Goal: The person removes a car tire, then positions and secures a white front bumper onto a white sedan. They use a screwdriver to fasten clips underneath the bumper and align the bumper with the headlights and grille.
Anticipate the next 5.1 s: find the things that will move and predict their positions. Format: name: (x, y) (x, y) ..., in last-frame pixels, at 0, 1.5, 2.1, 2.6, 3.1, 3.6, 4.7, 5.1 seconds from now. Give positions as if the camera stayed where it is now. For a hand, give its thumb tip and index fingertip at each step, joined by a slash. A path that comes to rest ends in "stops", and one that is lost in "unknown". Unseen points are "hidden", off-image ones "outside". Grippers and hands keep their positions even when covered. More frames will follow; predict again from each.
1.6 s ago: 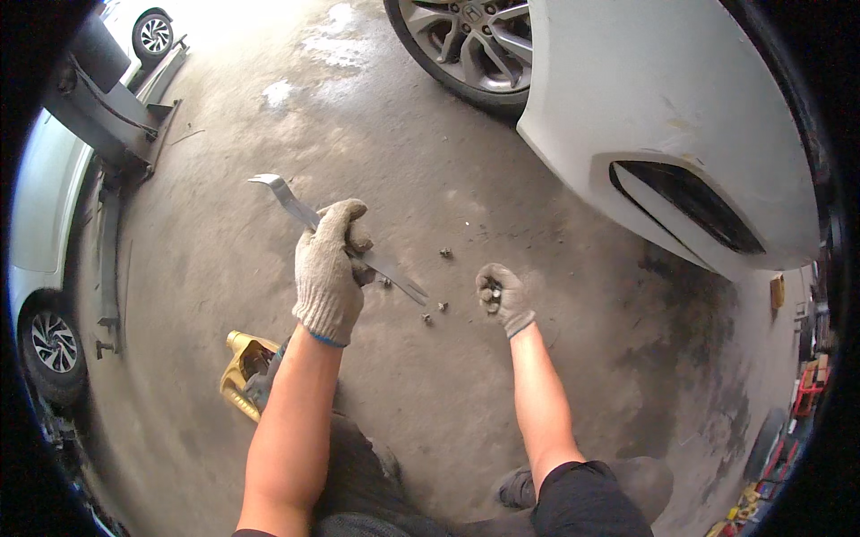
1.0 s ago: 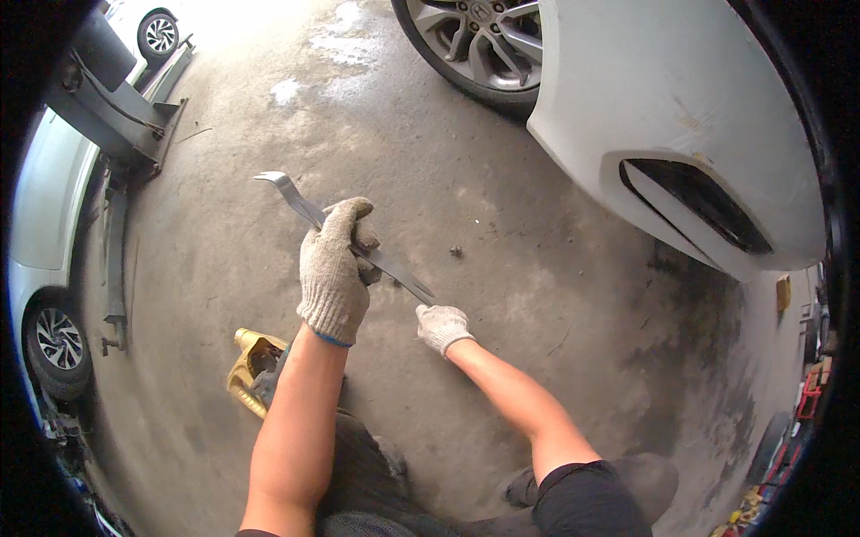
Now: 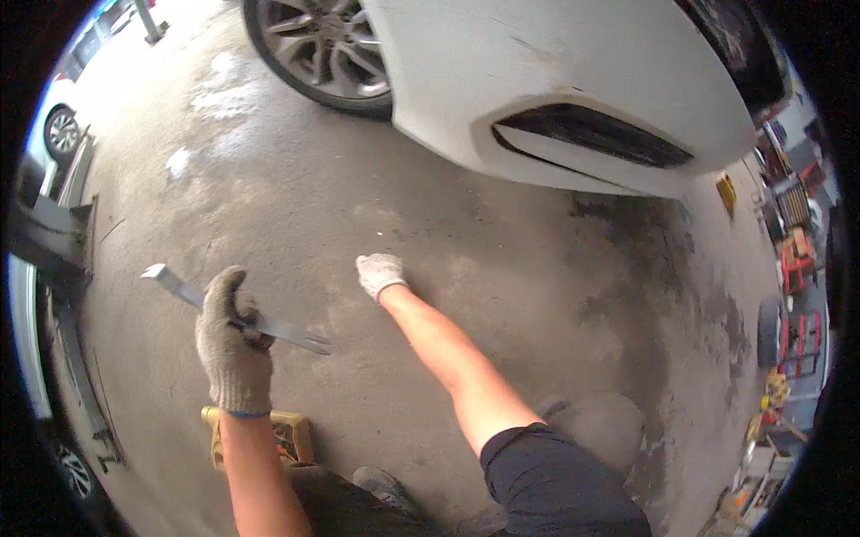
flat metal pry bar: (236, 314) hidden hidden (701, 126) (687, 118) (674, 103) stops
yellow cut-open jug of clips: (727, 193) (727, 193) (727, 193) (727, 193) (711, 161) (690, 116) stops
left hand: (229, 277)/(237, 275) (751, 221)/(743, 223) (756, 133)/(750, 135) (705, 128)/(702, 131) (691, 117)/(689, 122) (677, 103)/(676, 107) stops
right hand: (369, 269)/(369, 270) (790, 281)/(785, 285) (756, 212)/(753, 216) (719, 203)/(719, 210) (703, 163)/(703, 167) (672, 121)/(671, 116) (649, 108)/(647, 107) (664, 106)/(661, 104)

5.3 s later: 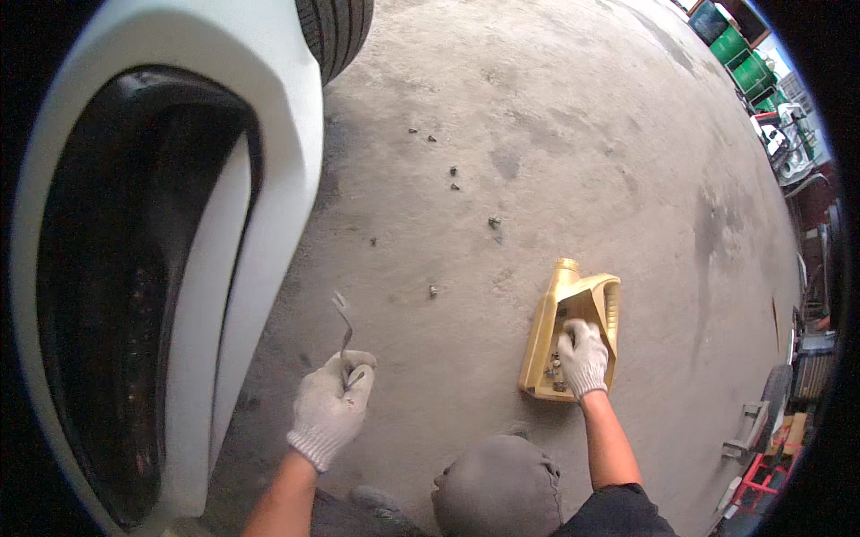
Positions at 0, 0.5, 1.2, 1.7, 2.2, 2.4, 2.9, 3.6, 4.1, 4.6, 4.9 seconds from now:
flat metal pry bar: (344, 368) (197, 421) (160, 436) (177, 476) (182, 491) (184, 486) (175, 466) (143, 425) (290, 464) (283, 487) (274, 499)
handful of small fastener clips: (454, 177) (454, 177) (451, 162) (438, 144) hidden hidden hidden hidden (571, 348) hidden hidden
left hand: (363, 370)/(363, 365) (237, 396)/(233, 376) (180, 417)/(175, 406) (194, 438)/(189, 437) (198, 448)/(192, 445) (200, 447)/(195, 444) (194, 441)/(189, 437) (166, 403)/(160, 391) (297, 478)/(283, 478) (300, 499)/(287, 503) (290, 516)/(281, 522)
right hand: (559, 336)/(563, 325) (429, 296)/(423, 284) (449, 171)/(452, 166) (440, 143)/(443, 139) (413, 129)/(416, 125) (415, 135)/(414, 132) (419, 185)/(421, 186) (453, 202)/(451, 198) (574, 351)/(577, 342) (554, 338)/(563, 332) (547, 341)/(556, 325)

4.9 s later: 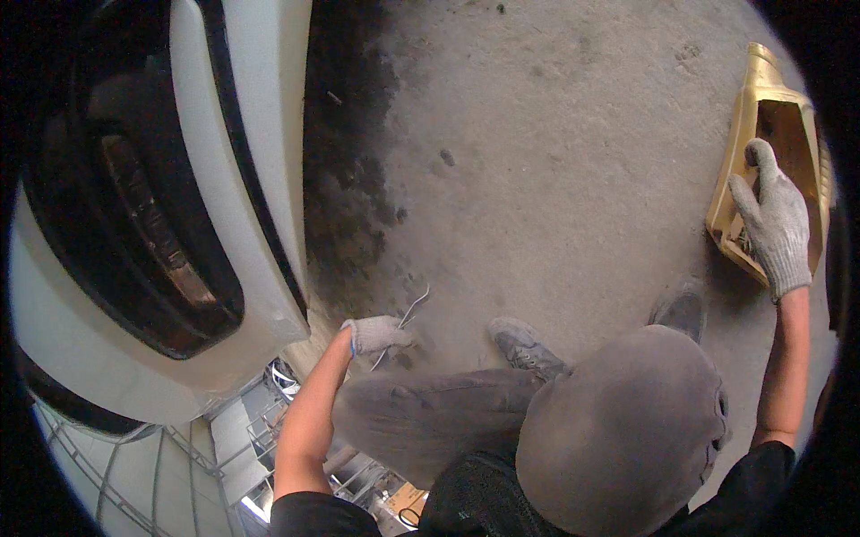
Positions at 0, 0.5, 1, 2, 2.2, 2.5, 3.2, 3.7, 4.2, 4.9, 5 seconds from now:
flat metal pry bar: (400, 325) (389, 317) (387, 316) (392, 210) (242, 415) (263, 423) (283, 431) (290, 433) (241, 397) (235, 356) (238, 352)
blue-handled screwdriver: hidden hidden hidden hidden hidden (339, 474) hidden hidden (298, 495) (303, 440) (304, 434)
left hand: (411, 345)/(403, 350) (405, 330)/(400, 336) (403, 328)/(396, 333) (446, 267)/(452, 242) (409, 434)/(445, 388) (347, 496)/(364, 485) (357, 516)/(372, 521) outside (293, 495)/(300, 493) (298, 444)/(304, 445) (301, 435)/(306, 437)
right hand: (742, 174)/(755, 153) (729, 164)/(739, 162) (635, 224)/(641, 203) (338, 263)/(341, 226) (214, 410)/(254, 373) unknown

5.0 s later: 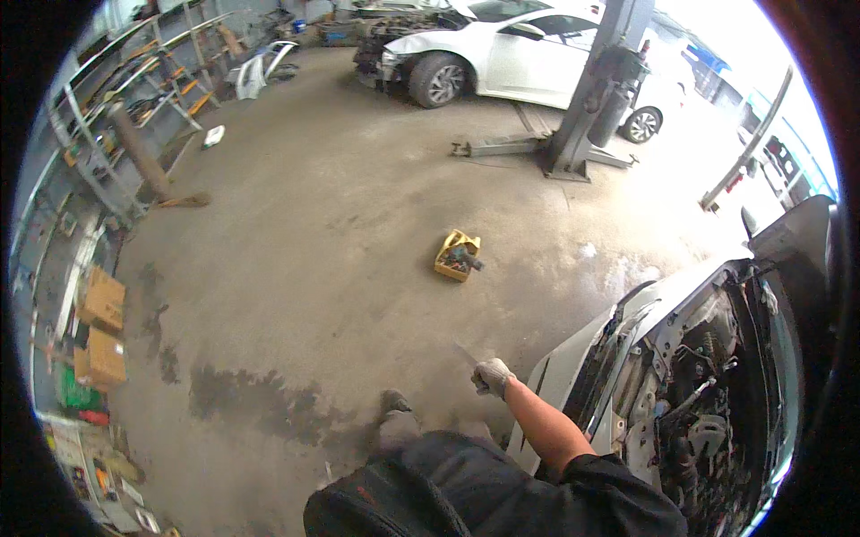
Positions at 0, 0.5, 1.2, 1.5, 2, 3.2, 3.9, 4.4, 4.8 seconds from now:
flat metal pry bar: (472, 361) (487, 261) hidden hidden hidden hidden hidden hidden hidden
blue-handled screwdriver: (329, 474) (303, 323) (350, 224) hidden hidden (235, 452) outside outside hidden
left hand: (334, 482)/(333, 488) (312, 330)/(312, 339) (371, 224)/(364, 230) (388, 174)/(391, 175) (424, 216)/(442, 221) (453, 502)/(461, 495) outside outside outside
right hand: (478, 382)/(481, 383) (482, 265)/(487, 274) (513, 239)/(513, 249) (486, 214)/(488, 223) (425, 223)/(431, 228) (238, 447)/(238, 441) outside outside unknown

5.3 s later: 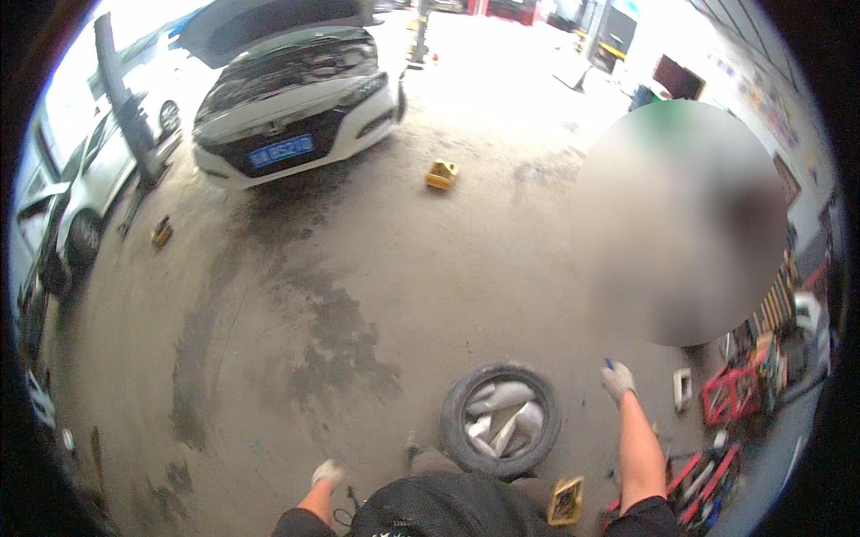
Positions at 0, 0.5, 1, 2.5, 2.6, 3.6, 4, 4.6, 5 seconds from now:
blue-handled screwdriver: (610, 365) (566, 348) (525, 331) (341, 131) (340, 133) (254, 111) (250, 117) (251, 119) (271, 111)
white front bumper: (289, 145) (289, 145) (289, 145) (289, 145) (289, 145) (289, 145) (289, 145) (260, 166) (266, 174)
left hand: (340, 470)/(333, 464) (316, 468)/(310, 465) (376, 359)/(371, 359) (281, 236)/(281, 246) (278, 241)/(278, 251) (208, 208)/(209, 213) (204, 166)/(206, 170) (216, 130)/(217, 138) (217, 136)/(218, 145)
right hand: (603, 370)/(605, 373) (628, 461)/(632, 461) (523, 336)/(525, 344) (339, 134)/(342, 139) (338, 136)/(342, 141) (256, 111)/(257, 109) (251, 116)/(255, 114) (251, 117)/(255, 115) (268, 113)/(272, 113)

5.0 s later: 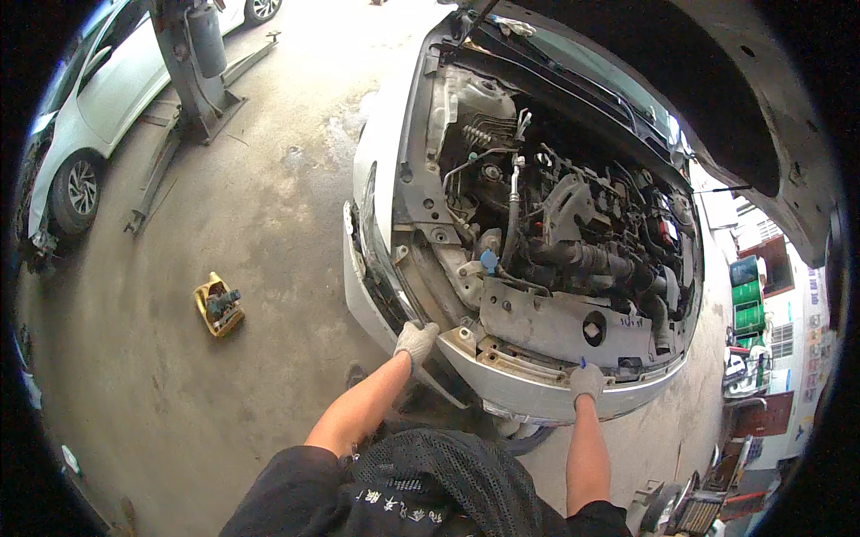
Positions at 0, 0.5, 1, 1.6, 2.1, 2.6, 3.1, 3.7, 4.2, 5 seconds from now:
blue-handled screwdriver: (583, 364) (483, 356) (433, 358) (428, 360) (429, 373) (421, 370) (421, 375) (346, 302) (340, 311) (355, 316)
white front bumper: (484, 396) (474, 387) (483, 395) (462, 397) (453, 409) (442, 411) (453, 406) (422, 393) (343, 376) (345, 403)
left hand: (434, 327)/(418, 328) (417, 290)/(397, 293) (414, 302)/(397, 303) (374, 291)/(379, 300) (358, 261)/(336, 253) (343, 290)/(333, 281) (353, 288)/(338, 281) (353, 287)/(339, 273) (341, 275)/(349, 275) (361, 294)/(359, 298)
right hand: (578, 373)/(583, 374) (493, 354)/(490, 335) (441, 351)/(442, 346) (436, 358)/(439, 354) (437, 366)/(440, 363) (434, 368)/(434, 365) (433, 363)/(434, 358) (347, 308)/(364, 293) (341, 306)/(346, 302) (348, 315)/(349, 317)

